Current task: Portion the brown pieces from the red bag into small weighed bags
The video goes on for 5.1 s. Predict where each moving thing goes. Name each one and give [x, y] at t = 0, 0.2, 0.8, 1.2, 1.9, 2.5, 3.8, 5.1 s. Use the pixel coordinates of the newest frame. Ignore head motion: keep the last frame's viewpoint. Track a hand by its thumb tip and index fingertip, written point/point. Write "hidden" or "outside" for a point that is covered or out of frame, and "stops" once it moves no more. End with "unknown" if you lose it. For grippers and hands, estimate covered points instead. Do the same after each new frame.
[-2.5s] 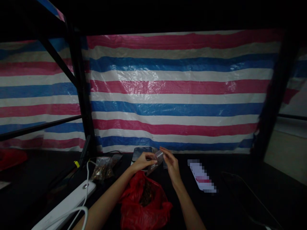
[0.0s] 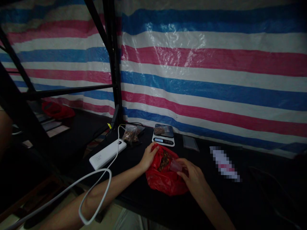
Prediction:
small clear plastic cup: [176, 166] [169, 164] [168, 167] [167, 165] [181, 133] [186, 131] [185, 134] [181, 136]
small zip bag of brown pieces: [161, 130] [161, 130] [161, 130] [161, 130] [161, 130] [167, 130] [172, 139] [162, 129]
left hand: [160, 146]/[160, 148] [158, 146]/[159, 148] [155, 143]/[156, 145] [155, 144]/[156, 147] [160, 135]/[159, 132] [169, 131]/[168, 125] [178, 138]/[179, 135] [149, 126]/[152, 124]
right hand: [179, 172]/[174, 161] [174, 169]/[167, 158] [173, 172]/[165, 163] [168, 172]/[166, 161] [184, 134]/[183, 131] [190, 134]/[188, 130] [191, 134]/[188, 129] [181, 138]/[182, 137]

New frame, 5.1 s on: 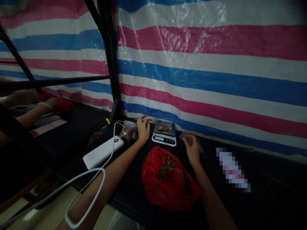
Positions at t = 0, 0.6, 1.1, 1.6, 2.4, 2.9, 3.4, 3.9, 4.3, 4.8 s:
small clear plastic cup: [184, 136] [182, 142] [187, 141] hidden hidden hidden [179, 137] stops
left hand: [148, 123]/[152, 121] [150, 125]/[154, 125] [151, 125]/[154, 126] [151, 123]/[153, 122] [150, 124]/[154, 125] [150, 124]/[153, 125] [149, 125]/[153, 125] [150, 125]/[153, 125] [152, 125]/[155, 125] [153, 127]/[157, 127]
right hand: [184, 138]/[186, 137] [182, 144]/[182, 139] [185, 140]/[186, 137] [171, 127]/[170, 127] [169, 130]/[167, 129] [172, 128]/[170, 128] [168, 172]/[164, 168] [175, 140]/[172, 139] [170, 130]/[169, 128] [167, 130]/[167, 127]

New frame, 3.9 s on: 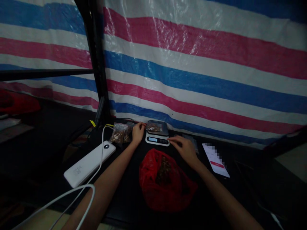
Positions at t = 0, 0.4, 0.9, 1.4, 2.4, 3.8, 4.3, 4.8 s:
right hand: [171, 141]/[167, 140] [162, 129]/[162, 128] [161, 130]/[160, 127] [161, 130]/[159, 129] [162, 131]/[160, 130] [165, 132]/[163, 131] [168, 132]/[166, 131] [167, 169]/[164, 168]

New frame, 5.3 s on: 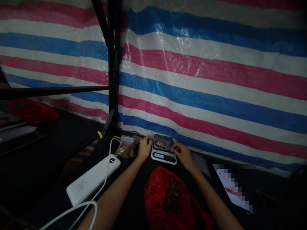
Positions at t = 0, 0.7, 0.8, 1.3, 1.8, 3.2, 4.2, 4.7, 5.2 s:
small zip bag of brown pieces: [162, 143] [162, 143] [162, 143] [162, 143] [162, 143] [162, 143] [167, 144] [168, 163] [171, 163]
left hand: [150, 140]/[154, 140] [150, 140]/[154, 140] [150, 140]/[154, 140] [151, 140]/[154, 141] [151, 140]/[154, 141] [153, 140]/[155, 139] [168, 147]/[170, 144] [171, 154]/[169, 156] [170, 154]/[170, 156]
right hand: [171, 149]/[171, 149] [191, 155]/[190, 154] [189, 160]/[188, 159] [184, 161]/[182, 162] [183, 162]/[182, 162] [178, 174]/[181, 184] [187, 158]/[182, 161] [181, 162]/[177, 161] [184, 161]/[180, 161]

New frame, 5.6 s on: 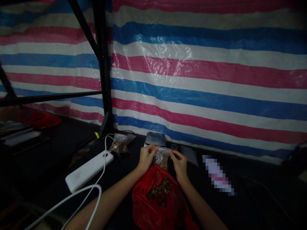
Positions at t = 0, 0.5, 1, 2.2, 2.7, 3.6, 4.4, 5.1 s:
small zip bag of brown pieces: [162, 158] [160, 158] [160, 158] [162, 163] [161, 159] [107, 132] [117, 143] [117, 143]
empty clear zip bag: hidden hidden hidden hidden hidden [186, 153] [185, 146] [166, 149]
left hand: [158, 147]/[158, 152] [159, 149]/[159, 152] [158, 150]/[159, 153] [161, 154]/[163, 155] [158, 151]/[162, 152] [102, 127]/[105, 126] [144, 140]/[145, 133] [163, 152]/[163, 154]
right hand: [169, 151]/[168, 152] [165, 153]/[164, 154] [164, 153]/[164, 156] [164, 155]/[164, 158] [169, 152]/[166, 152] [191, 158]/[190, 157] [186, 150]/[186, 151] [169, 153]/[168, 151]

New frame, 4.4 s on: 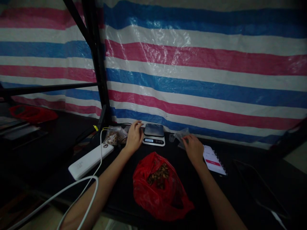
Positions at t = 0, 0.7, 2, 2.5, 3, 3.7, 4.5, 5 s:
empty clear zip bag: [182, 135] [164, 138] [160, 141] [156, 138] [161, 144] [159, 142] [158, 129] [157, 127]
left hand: [142, 130]/[143, 124] [161, 141]/[162, 143] [160, 146]/[161, 148] [158, 145]/[158, 149] [162, 154]/[165, 139] [161, 149]/[163, 136] [161, 133]/[161, 123] [156, 130]/[157, 122]
right hand: [183, 139]/[183, 139] [167, 141]/[166, 140] [164, 145]/[164, 148] [161, 146]/[160, 144] [163, 143]/[162, 144] [158, 145]/[158, 144] [195, 162]/[193, 155] unknown

